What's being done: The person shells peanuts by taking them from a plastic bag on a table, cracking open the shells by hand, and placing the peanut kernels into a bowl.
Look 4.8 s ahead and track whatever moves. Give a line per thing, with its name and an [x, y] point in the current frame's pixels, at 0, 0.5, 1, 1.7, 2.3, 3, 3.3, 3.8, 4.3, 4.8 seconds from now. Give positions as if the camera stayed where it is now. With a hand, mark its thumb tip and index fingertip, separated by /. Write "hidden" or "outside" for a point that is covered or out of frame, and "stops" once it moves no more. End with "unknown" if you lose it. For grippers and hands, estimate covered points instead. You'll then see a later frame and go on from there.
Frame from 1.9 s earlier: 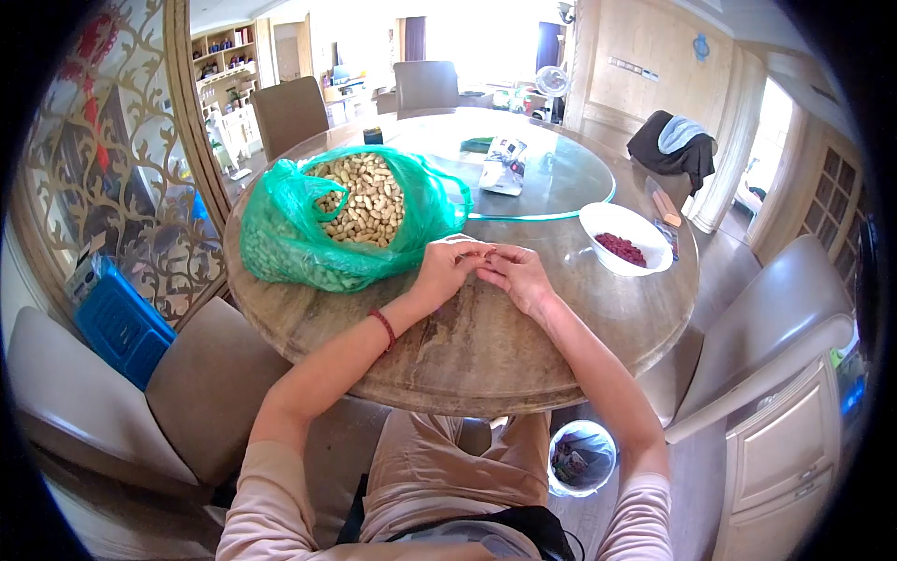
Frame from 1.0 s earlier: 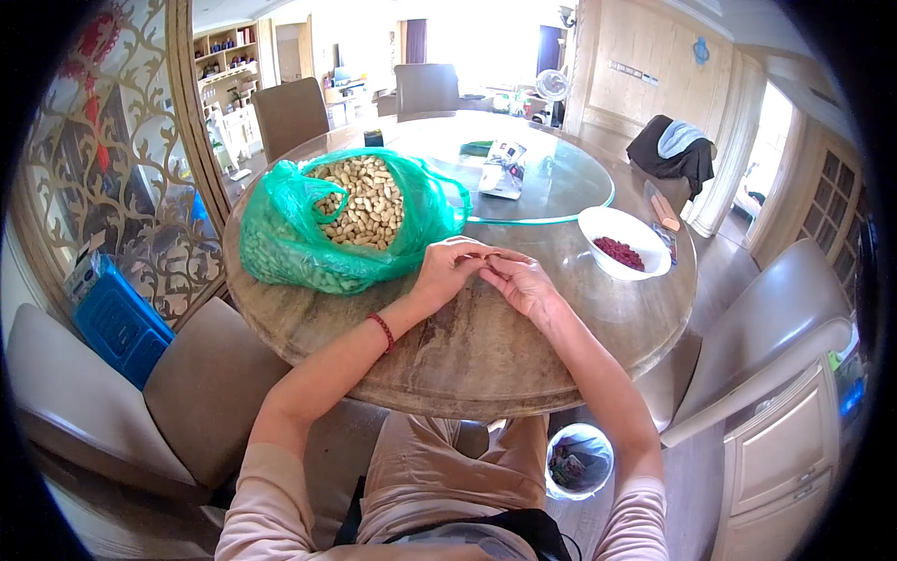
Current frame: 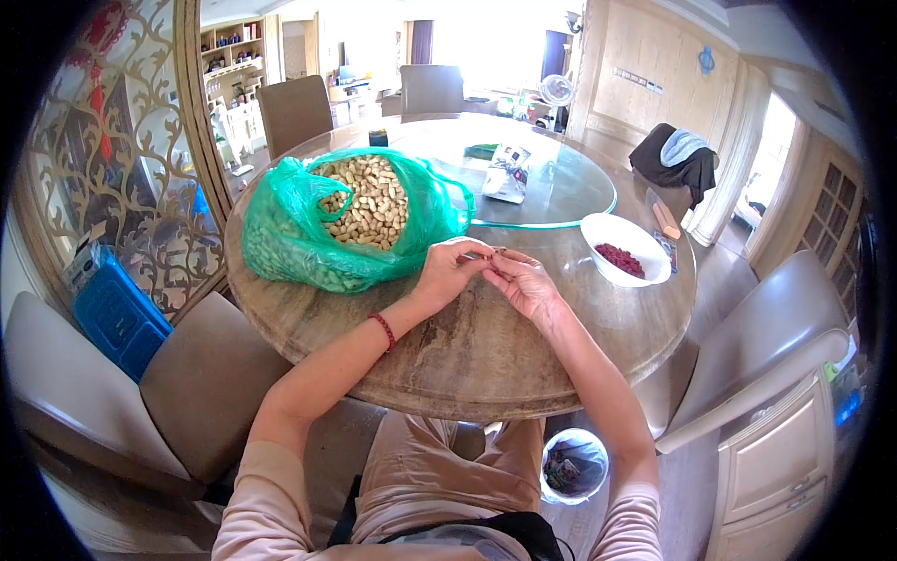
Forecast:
peanut pod: [493, 255] [496, 256] [496, 260] [507, 292] stops
peanut pod: hidden hidden hidden hidden hidden [470, 248] [480, 255] stops
left hand: [486, 263]/[491, 253] [487, 261]/[490, 252] [487, 261]/[490, 251] [488, 280]/[497, 258] [378, 236]/[373, 232] [464, 246]/[468, 240] [473, 256]/[475, 251] [474, 262]/[476, 264] stops
right hand: [497, 253]/[492, 250] [497, 258]/[489, 251] [495, 259]/[488, 253] [606, 246]/[602, 236] [565, 240]/[559, 226] [487, 256]/[483, 246] [483, 260]/[480, 254] [482, 269]/[479, 266] stops

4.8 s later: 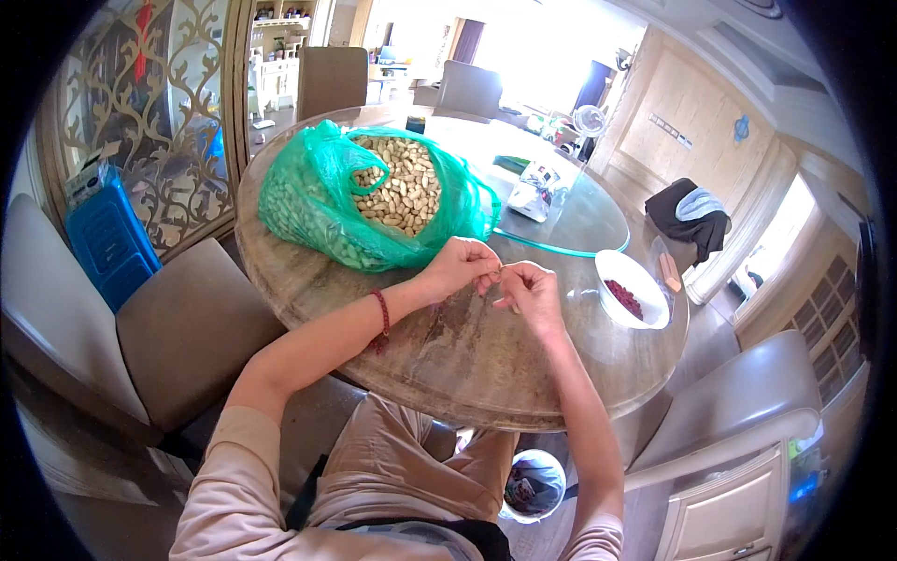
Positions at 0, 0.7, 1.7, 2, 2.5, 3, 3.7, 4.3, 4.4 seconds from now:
left hand: [498, 264]/[498, 269] [418, 186]/[421, 169] [420, 180]/[421, 170] [443, 253]/[427, 233] [344, 126]/[340, 127] [332, 88]/[329, 97] [369, 75]/[374, 87] [360, 73]/[366, 88] [354, 67]/[363, 81]
right hand: [505, 273]/[500, 277] [512, 286]/[507, 283] [518, 282]/[514, 282] [512, 284]/[509, 284] [498, 292]/[498, 291] [503, 286]/[502, 285] [393, 280]/[404, 253] [386, 276]/[398, 263] [389, 282]/[398, 274]

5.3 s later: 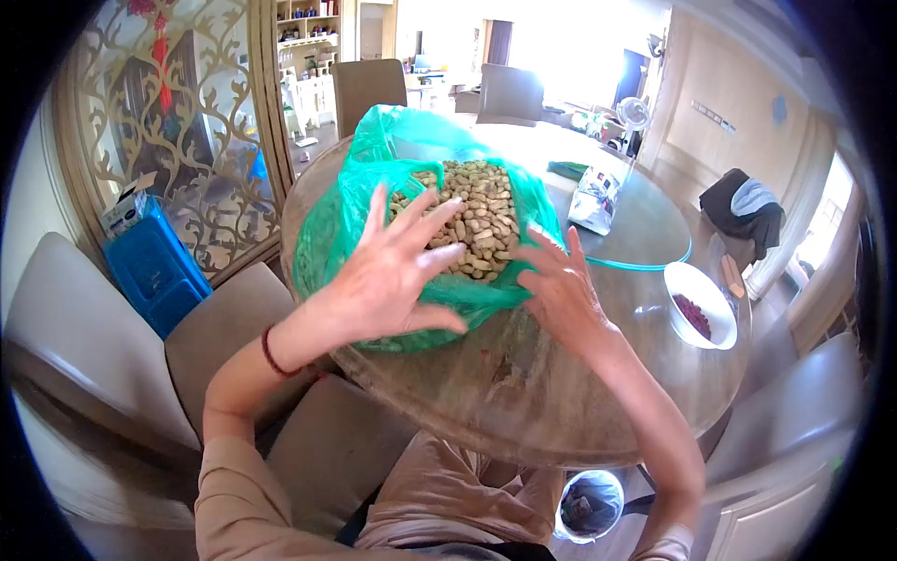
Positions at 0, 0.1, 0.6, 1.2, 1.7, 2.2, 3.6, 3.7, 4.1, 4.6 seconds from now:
peanut pod: hidden hidden hidden hidden hidden [498, 318] [601, 301] [601, 302] [596, 290] [595, 285]
left hand: [455, 316]/[460, 250] [433, 345]/[441, 283] [419, 292]/[427, 235] [425, 346]/[427, 314] [436, 240]/[430, 201] [460, 271]/[463, 244] [597, 311]/[598, 295] [599, 312]/[598, 295] [594, 292]/[595, 278] [594, 291]/[595, 281]
right hand: [532, 302]/[525, 284] [541, 318]/[537, 302] [514, 312]/[515, 295] [521, 335]/[510, 323] [528, 338]/[516, 328] [502, 312]/[509, 310] [597, 295]/[602, 310] [596, 293]/[599, 309] [598, 288]/[590, 287] [601, 287]/[599, 272]

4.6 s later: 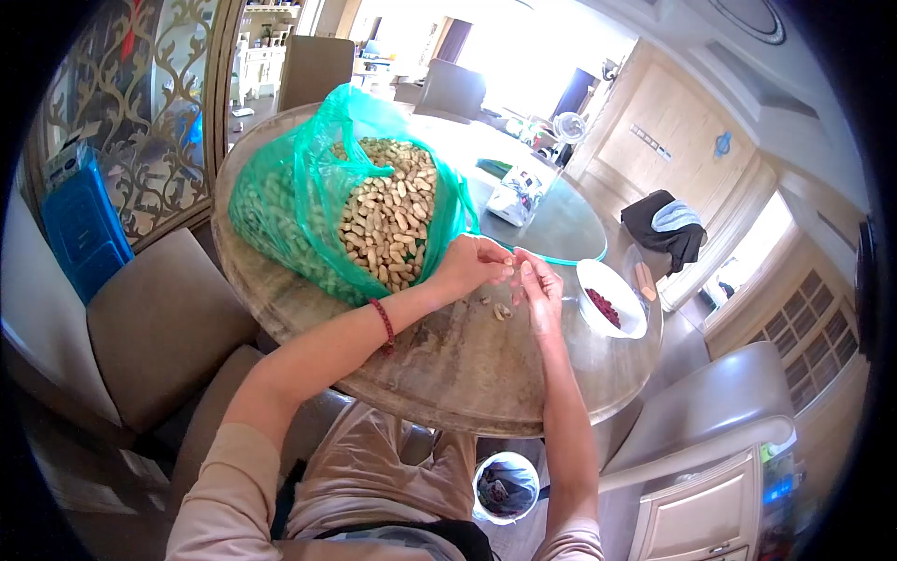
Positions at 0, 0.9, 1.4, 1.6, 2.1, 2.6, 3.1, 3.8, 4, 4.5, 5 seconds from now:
peanut pod: [512, 259] [511, 279] [500, 276] [504, 279] [502, 279] [507, 278] [513, 279] [491, 318] stops
peanut pod: hidden hidden hidden hidden hidden hidden hidden hidden [426, 301] [426, 301] [488, 285]
left hand: [509, 270]/[510, 262] [506, 286]/[508, 277] [500, 280]/[499, 273] [500, 280]/[503, 272] [500, 279]/[501, 272] [507, 278]/[515, 272] [506, 280]/[508, 274] [511, 248]/[514, 241] [481, 206]/[484, 200] [463, 256]/[456, 251] [451, 288]/[455, 284]
right hand: [516, 267]/[515, 254] [519, 268]/[509, 274] [505, 271]/[496, 281] [506, 273]/[500, 282] [508, 272]/[499, 277] [511, 277]/[507, 269] [525, 282]/[522, 277] [618, 289]/[617, 283] [614, 294]/[612, 287] [597, 281]/[597, 273] [563, 274]/[562, 265]

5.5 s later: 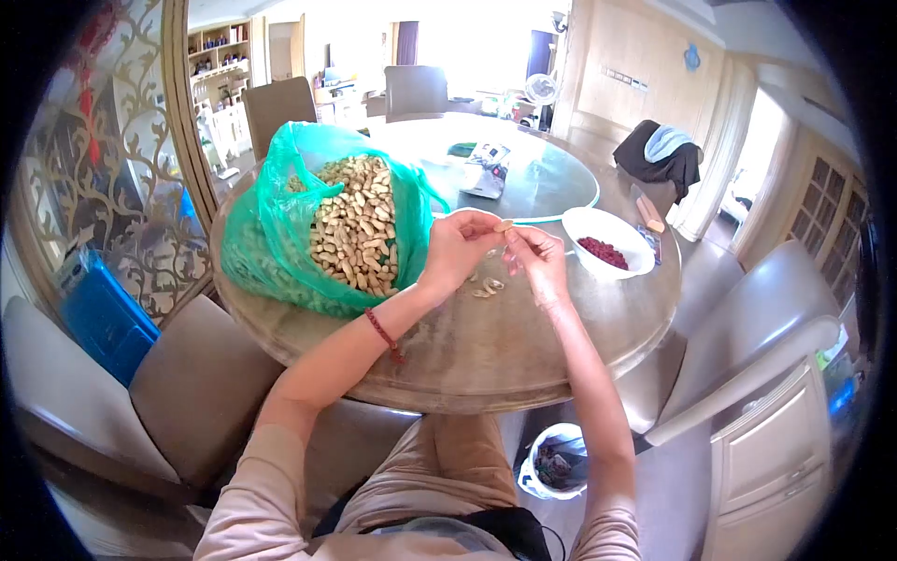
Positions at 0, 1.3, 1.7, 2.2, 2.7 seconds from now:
peanut pod: [503, 226] [494, 258] [488, 255] [486, 243] [485, 247]
left hand: [500, 235]/[499, 223] [494, 272]/[497, 260] [494, 261]/[498, 250] [490, 248]/[492, 241] [495, 253]/[495, 247]
right hand: [510, 233]/[500, 231] [497, 261]/[501, 270] [499, 255]/[494, 257] [497, 252]/[495, 231] [488, 262]/[487, 239]

